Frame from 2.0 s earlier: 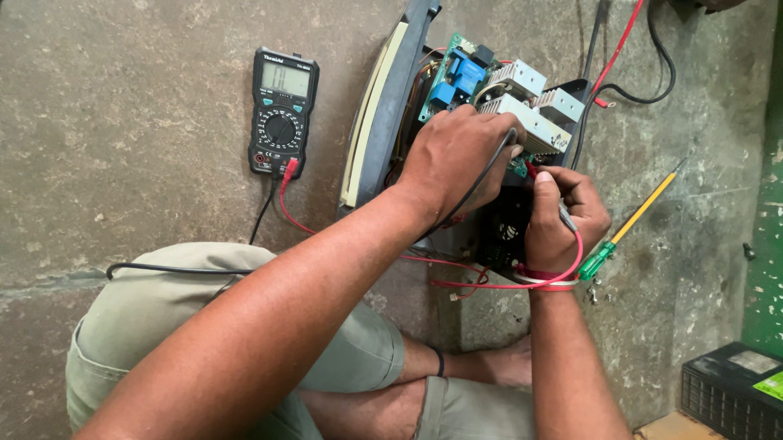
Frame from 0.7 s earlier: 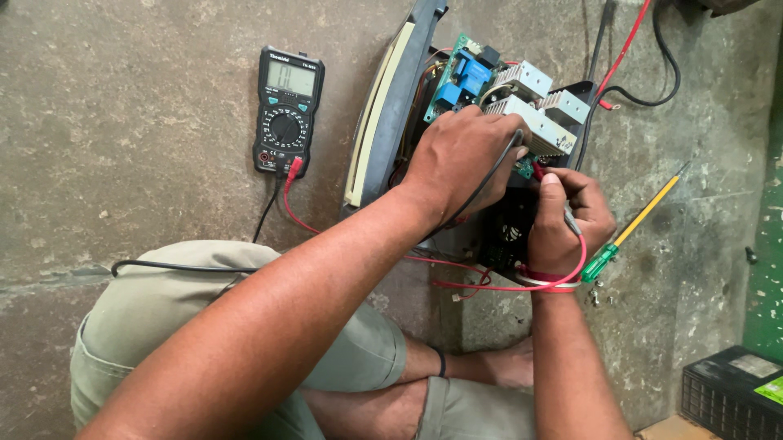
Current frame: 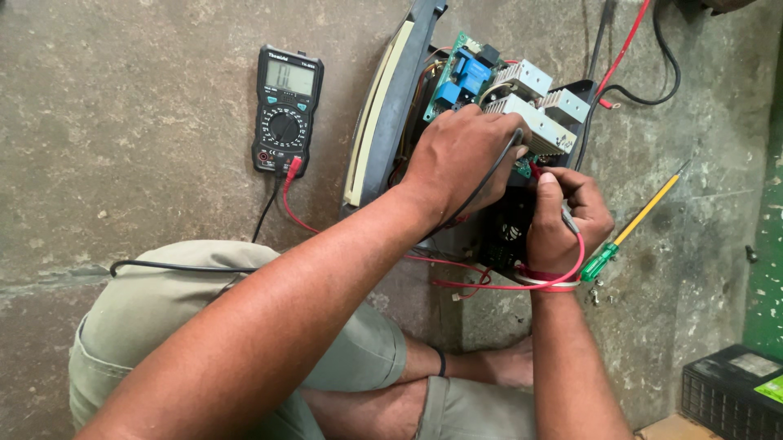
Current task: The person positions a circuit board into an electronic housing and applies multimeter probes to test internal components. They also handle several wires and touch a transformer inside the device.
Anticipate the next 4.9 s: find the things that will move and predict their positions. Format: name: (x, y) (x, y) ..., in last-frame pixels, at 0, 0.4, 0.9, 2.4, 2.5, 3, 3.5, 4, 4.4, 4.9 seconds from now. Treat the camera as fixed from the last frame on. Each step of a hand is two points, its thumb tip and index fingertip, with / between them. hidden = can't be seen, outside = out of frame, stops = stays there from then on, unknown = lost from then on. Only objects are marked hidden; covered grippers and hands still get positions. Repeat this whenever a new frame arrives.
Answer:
red multimeter probe: (555, 196) (554, 195) (554, 196) (549, 193) (549, 193) (549, 192) (549, 193) (560, 198) (571, 185) (565, 180)
black multimeter probe: (515, 137) (514, 138) (514, 138) (515, 137) (516, 137) (517, 136) (516, 137) (512, 102) (527, 110) (532, 118)
left hand: (518, 150)/(513, 140) (516, 151)/(512, 141) (517, 152)/(512, 140) (516, 151)/(511, 139) (515, 150)/(511, 138) (517, 148)/(509, 137) (517, 149)/(511, 138) (525, 124)/(526, 113) (531, 121)/(536, 100) (532, 128)/(529, 112)
right hand: (550, 177)/(549, 174) (548, 178)/(548, 173) (550, 178)/(548, 173) (541, 174)/(542, 169) (541, 174)/(542, 170) (541, 174)/(543, 170) (541, 175)/(542, 170) (557, 174)/(554, 168) (565, 163)/(566, 153) (559, 161)/(561, 151)

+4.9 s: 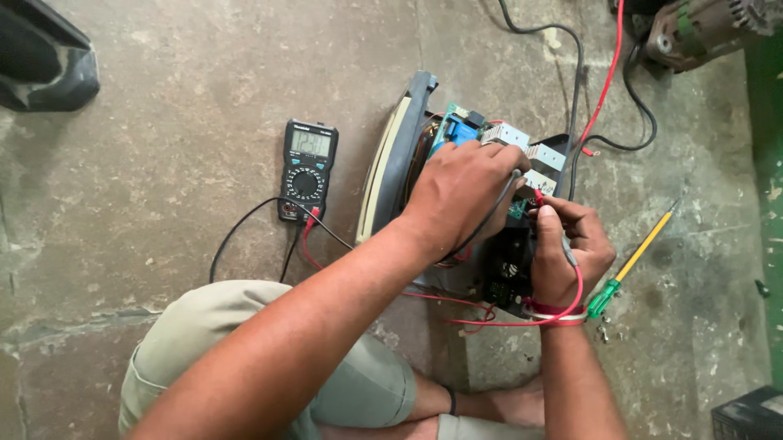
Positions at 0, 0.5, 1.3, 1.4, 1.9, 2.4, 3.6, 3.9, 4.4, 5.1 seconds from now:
red multimeter probe: (555, 226) (553, 224) (577, 212) (590, 213) (585, 204) (582, 205) (577, 207) (581, 206) (571, 214) (574, 214)
black multimeter probe: (516, 176) (517, 177) (526, 176) (524, 177) (528, 178) (525, 176) (524, 176) (526, 172) (520, 170) (504, 147)
left hand: (517, 184)/(513, 172) (517, 184)/(512, 171) (520, 176)/(521, 164) (521, 175)/(521, 163) (520, 183)/(512, 172) (515, 182)/(509, 168) (515, 179)/(512, 165) (516, 177)/(512, 162) (516, 172)/(514, 159) (504, 150)/(511, 133)
right hand: (548, 210)/(549, 201) (546, 209)/(547, 201) (561, 204)/(574, 185) (569, 201)/(575, 185) (565, 197)/(565, 188) (560, 196)/(560, 186) (557, 198)/(559, 183) (560, 197)/(563, 184) (553, 204)/(554, 190) (556, 203)/(556, 189)

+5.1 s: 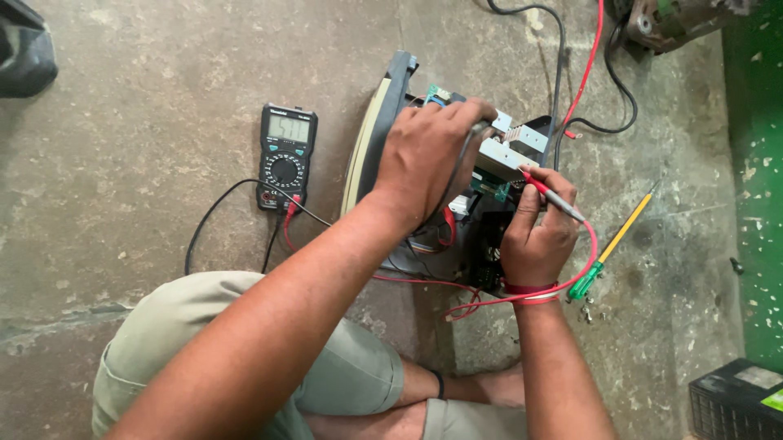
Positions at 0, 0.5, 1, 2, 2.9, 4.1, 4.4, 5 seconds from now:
red multimeter probe: (551, 196) (548, 194) (548, 193) (537, 196) (603, 188) (555, 188) (553, 188) (571, 184)
right hand: (533, 185)/(533, 172) (531, 183)/(532, 169) (529, 182)/(531, 169) (521, 185)/(523, 169) (589, 178)/(588, 164) (535, 178)/(532, 164) (533, 180)/(531, 165) (560, 172)/(566, 151)

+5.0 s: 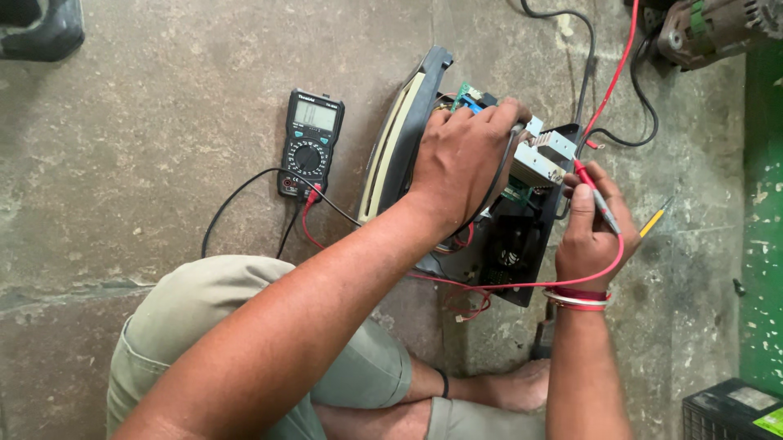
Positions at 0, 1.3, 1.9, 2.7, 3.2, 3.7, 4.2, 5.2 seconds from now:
red multimeter probe: (597, 198) (584, 195) (619, 191) (596, 190) (584, 190) (578, 188) (578, 189) (597, 200)
black multimeter probe: (516, 131) (515, 130) (518, 128) (516, 128) (517, 128) (515, 128) (517, 127) (458, 63)
left hand: (516, 136)/(518, 118) (516, 134)/(517, 117) (511, 135)/(515, 119) (513, 135)/(515, 117) (512, 134)/(516, 116) (513, 135)/(515, 116) (514, 133)/(516, 115) (469, 80)/(459, 73)
right hand: (587, 185)/(594, 165) (570, 184)/(576, 162) (608, 182)/(616, 160) (587, 182)/(596, 155) (573, 184)/(582, 157) (568, 184)/(578, 156) (566, 184)/(578, 156) (588, 189)/(589, 171)

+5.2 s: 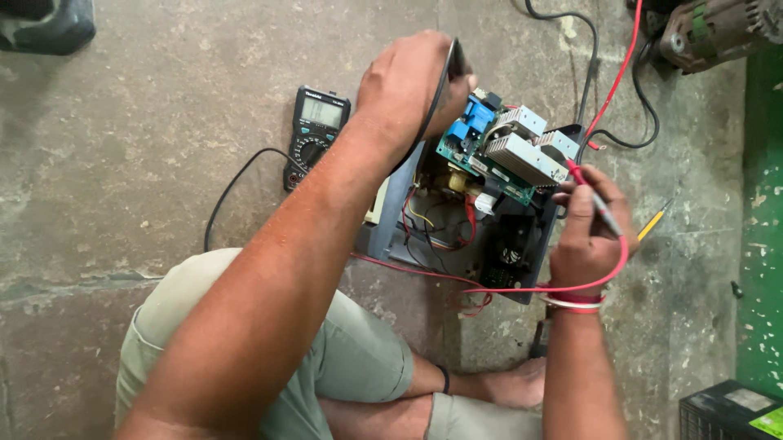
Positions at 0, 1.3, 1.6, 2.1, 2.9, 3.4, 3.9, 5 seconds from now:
red multimeter probe: (595, 198) (455, 203) (449, 200) (452, 200) (450, 196) (451, 195) (446, 199) (436, 205)
black multimeter probe: (460, 64) (446, 100) (439, 93) (429, 87) (426, 86) (431, 91) (446, 111) hidden
left hand: (471, 79)/(461, 73) (434, 116)/(439, 110) (438, 120)/(433, 108) (437, 117)/(419, 102) (434, 112)/(434, 101) (439, 118)/(435, 104) (439, 113)/(436, 99) (442, 111)/(443, 109)
right hand: (586, 187)/(587, 170) (445, 205)/(453, 175) (434, 208)/(448, 173) (443, 206)/(451, 170) (440, 204)/(452, 168) (438, 205)/(451, 168) (436, 205)/(446, 169) (427, 206)/(437, 176)

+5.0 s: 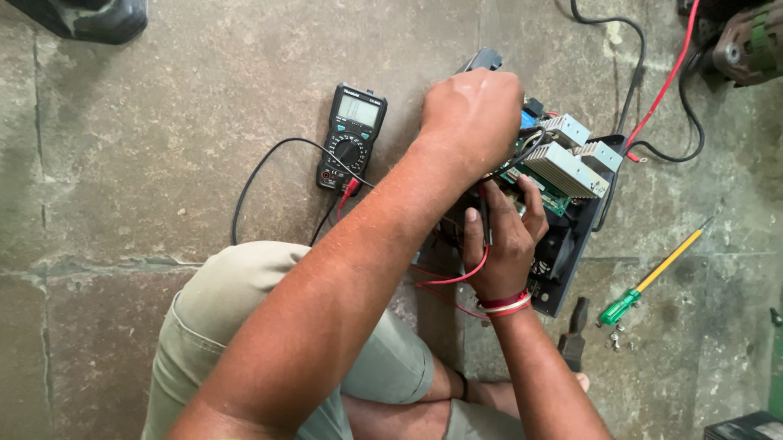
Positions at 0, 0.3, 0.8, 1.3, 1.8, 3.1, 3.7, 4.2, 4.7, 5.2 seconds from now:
red multimeter probe: (483, 210) (485, 210) (484, 210) (486, 211) hidden hidden (590, 126) (595, 150) (480, 151) (499, 150)
black multimeter probe: hidden hidden hidden hidden hidden hidden hidden (534, 7) (345, 124) (388, 131)
green circuit board with heat sinks: (549, 159) (549, 159) (549, 159) (549, 159) (549, 159) (549, 159) (534, 163) (527, 205) (466, 194) (477, 190)
right hand: (474, 211)/(487, 182) (474, 211)/(487, 181) (474, 212)/(487, 182) (478, 211)/(487, 183) (473, 216)/(484, 189) (476, 210)/(485, 182) (540, 189)/(570, 115) (553, 234)/(554, 169) (500, 209)/(460, 181) (511, 203)/(471, 172)

